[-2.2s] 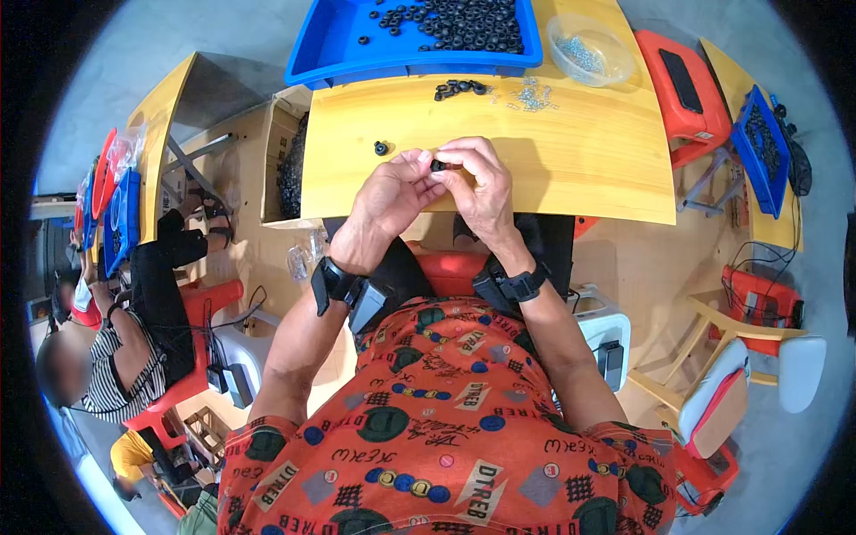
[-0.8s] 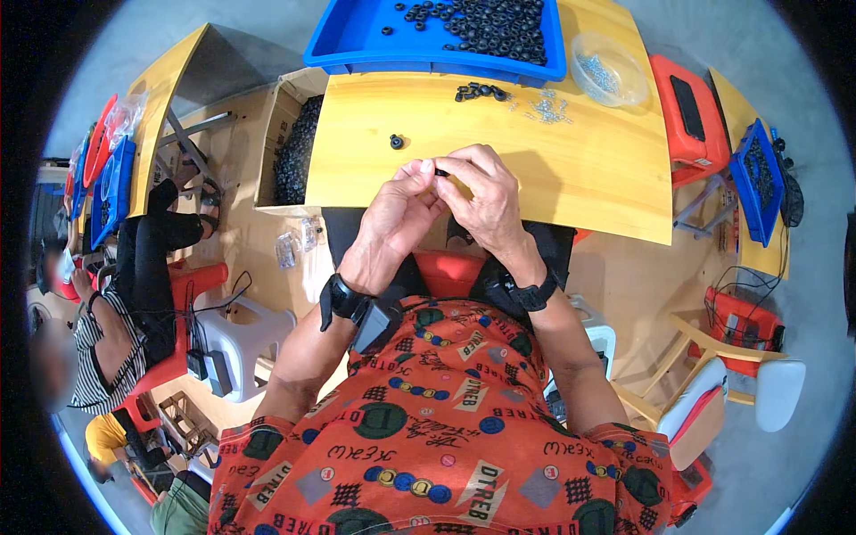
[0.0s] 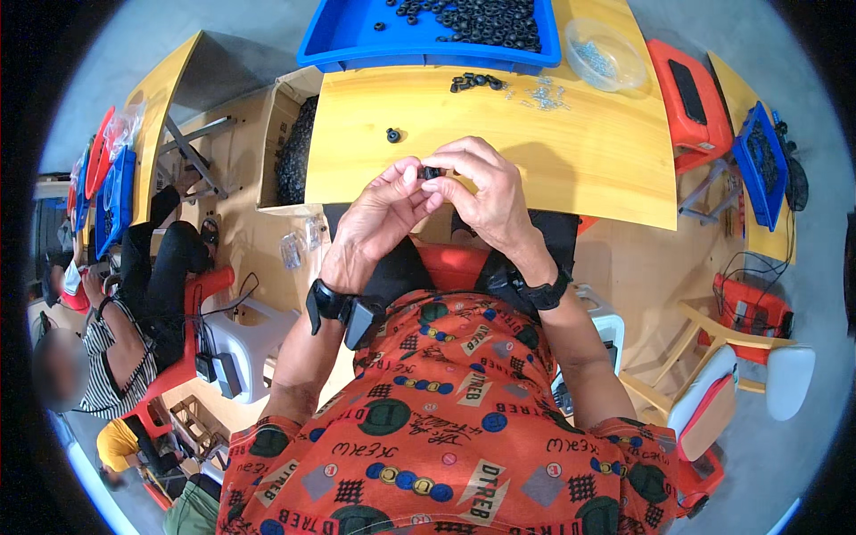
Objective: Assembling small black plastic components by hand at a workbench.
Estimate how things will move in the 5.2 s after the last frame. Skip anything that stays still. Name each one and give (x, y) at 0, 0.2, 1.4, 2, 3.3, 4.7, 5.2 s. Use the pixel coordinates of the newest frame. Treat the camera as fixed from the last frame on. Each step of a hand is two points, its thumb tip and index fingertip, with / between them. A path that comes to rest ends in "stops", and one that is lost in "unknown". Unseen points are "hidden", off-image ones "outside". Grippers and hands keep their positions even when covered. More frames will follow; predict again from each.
black plastic knob assembly: (429, 173) (429, 176) (418, 179) (414, 173) (423, 192) (417, 206) (403, 207)
left hand: (403, 175)/(412, 168) (401, 181)/(415, 167) (410, 184)/(406, 170) (395, 183)/(399, 178) (409, 193)/(432, 184) (406, 208)/(431, 197) (397, 221)/(396, 191)
right hand: (431, 189)/(430, 167) (430, 188)/(428, 170) (420, 193)/(416, 175) (420, 184)/(416, 169) (437, 195)/(417, 178) (423, 215)/(413, 195) (411, 216)/(406, 187)

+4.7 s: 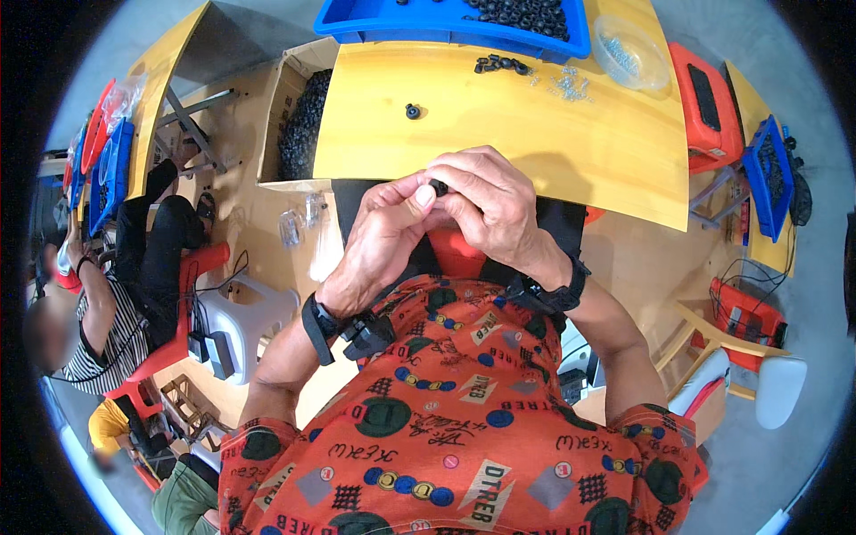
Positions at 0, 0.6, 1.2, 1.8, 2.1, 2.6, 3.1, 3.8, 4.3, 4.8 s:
black plastic knob assembly: (439, 187) (430, 187) (431, 191) (421, 199) (422, 205) (424, 166) (417, 151) (389, 106) (381, 107) (381, 107)
left hand: (426, 189)/(451, 179) (419, 202)/(419, 170) (417, 207)/(411, 188) (416, 213)/(408, 166) (414, 210)/(409, 175) (395, 175)/(405, 160) (407, 152)/(409, 143) (408, 124)/(406, 109) (469, 94)/(473, 77) (488, 96)/(506, 79)
right hand: (443, 197)/(434, 175) (433, 197)/(434, 166) (430, 206)/(437, 174) (425, 213)/(415, 184) (432, 215)/(416, 189) (427, 182)/(424, 161) (418, 169)/(426, 149) (454, 162)/(456, 144) (533, 143)/(538, 131) (530, 144)/(533, 135)

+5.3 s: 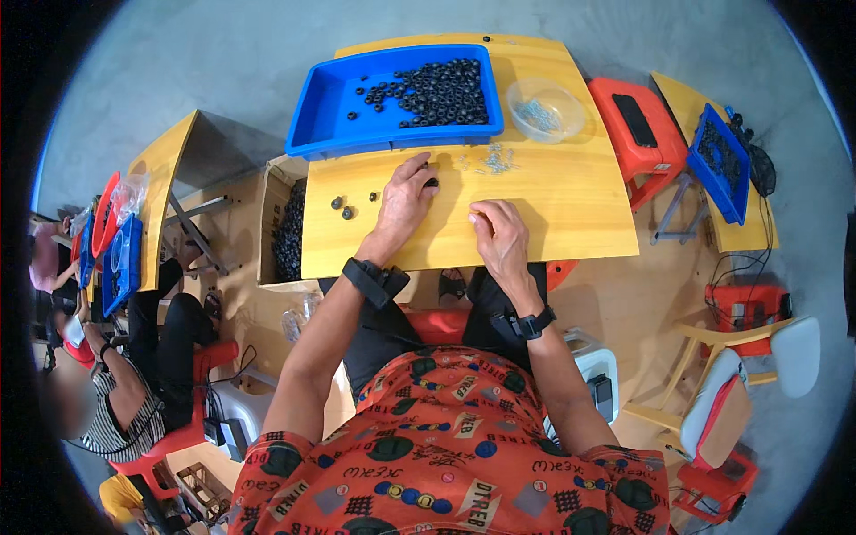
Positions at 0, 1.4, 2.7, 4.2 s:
black plastic ring: hidden hidden (422, 221) (443, 223)
left hand: (430, 194)/(432, 174) (415, 189)/(408, 179) (422, 235)/(414, 211) (396, 230)/(400, 209)
right hand: (474, 219)/(475, 210) (473, 173)/(473, 170) (429, 221)/(430, 216) (440, 234)/(441, 220)

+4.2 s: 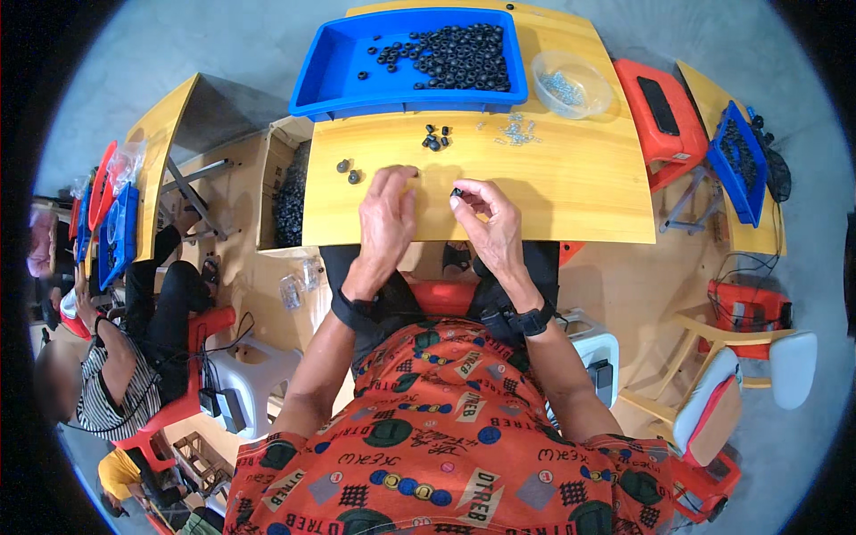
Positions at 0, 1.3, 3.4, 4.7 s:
black plastic ring: (457, 193) (442, 197) (427, 214) (352, 179)
left hand: (406, 197)/(411, 175) (420, 204)/(423, 194) (410, 211)/(421, 198) (370, 184)/(353, 157)
right hand: (453, 204)/(455, 189) (439, 212)/(440, 192) (430, 225)/(425, 199) (382, 197)/(384, 175)

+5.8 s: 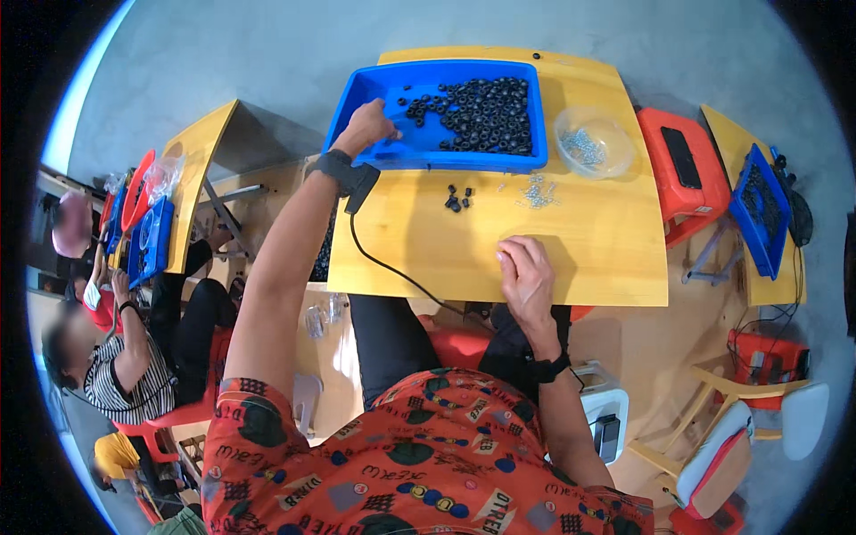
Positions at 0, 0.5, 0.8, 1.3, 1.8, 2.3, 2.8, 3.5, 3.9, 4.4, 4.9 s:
handful of black plastic rings: hidden hidden (457, 125) (433, 117) (481, 208) stops
black plastic ring: hidden hidden hidden hidden hidden hidden hidden (464, 214) (458, 219) (458, 216) (451, 227)
left hand: (397, 138)/(381, 109) (461, 146)/(444, 113) (468, 147)/(461, 124) (440, 119)/(437, 110) (487, 222)/(490, 207) (487, 213)/(490, 197) (428, 198)/(436, 186) (460, 227)/(463, 211) (446, 230)/(451, 211) (452, 227)/(458, 209) (448, 236)/(447, 226)
right hand: (502, 258)/(502, 249) (497, 257)/(498, 252) (498, 256)/(499, 251) (499, 257)/(498, 252) (498, 245)/(506, 223) (495, 230)/(497, 213) (498, 228)/(504, 213) (502, 226)/(504, 214) (502, 224)/(505, 212) (509, 221)/(513, 209) (530, 212)/(532, 204)

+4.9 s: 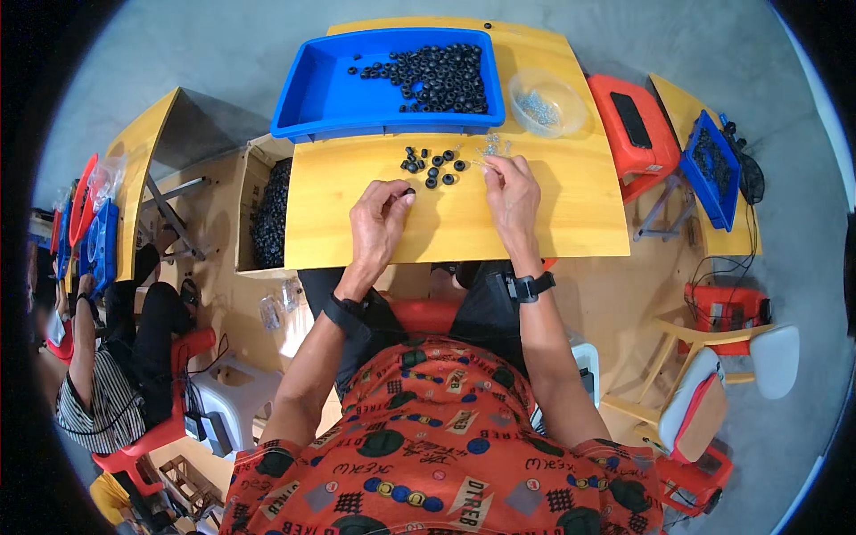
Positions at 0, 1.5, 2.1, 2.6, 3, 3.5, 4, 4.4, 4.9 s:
black plastic ring: (408, 193) (424, 207) (422, 206) (435, 191) (437, 193) (431, 203) (430, 204) stops
small black plastic insert: hidden hidden hidden hidden (402, 164) (419, 201) (422, 203) hidden hidden
left hand: (406, 202)/(404, 192) (422, 221)/(420, 205) (418, 215)/(419, 206) (396, 177)/(395, 166) (395, 174)/(399, 157) (410, 209)/(412, 197) stops
right hand: (487, 173)/(488, 165) (433, 211)/(431, 207) (430, 220)/(431, 207) (431, 205)/(434, 188) (435, 205)/(438, 187) (434, 213)/(435, 198) (431, 216)/(432, 201) (430, 217)/(431, 202) (423, 220)/(427, 204)

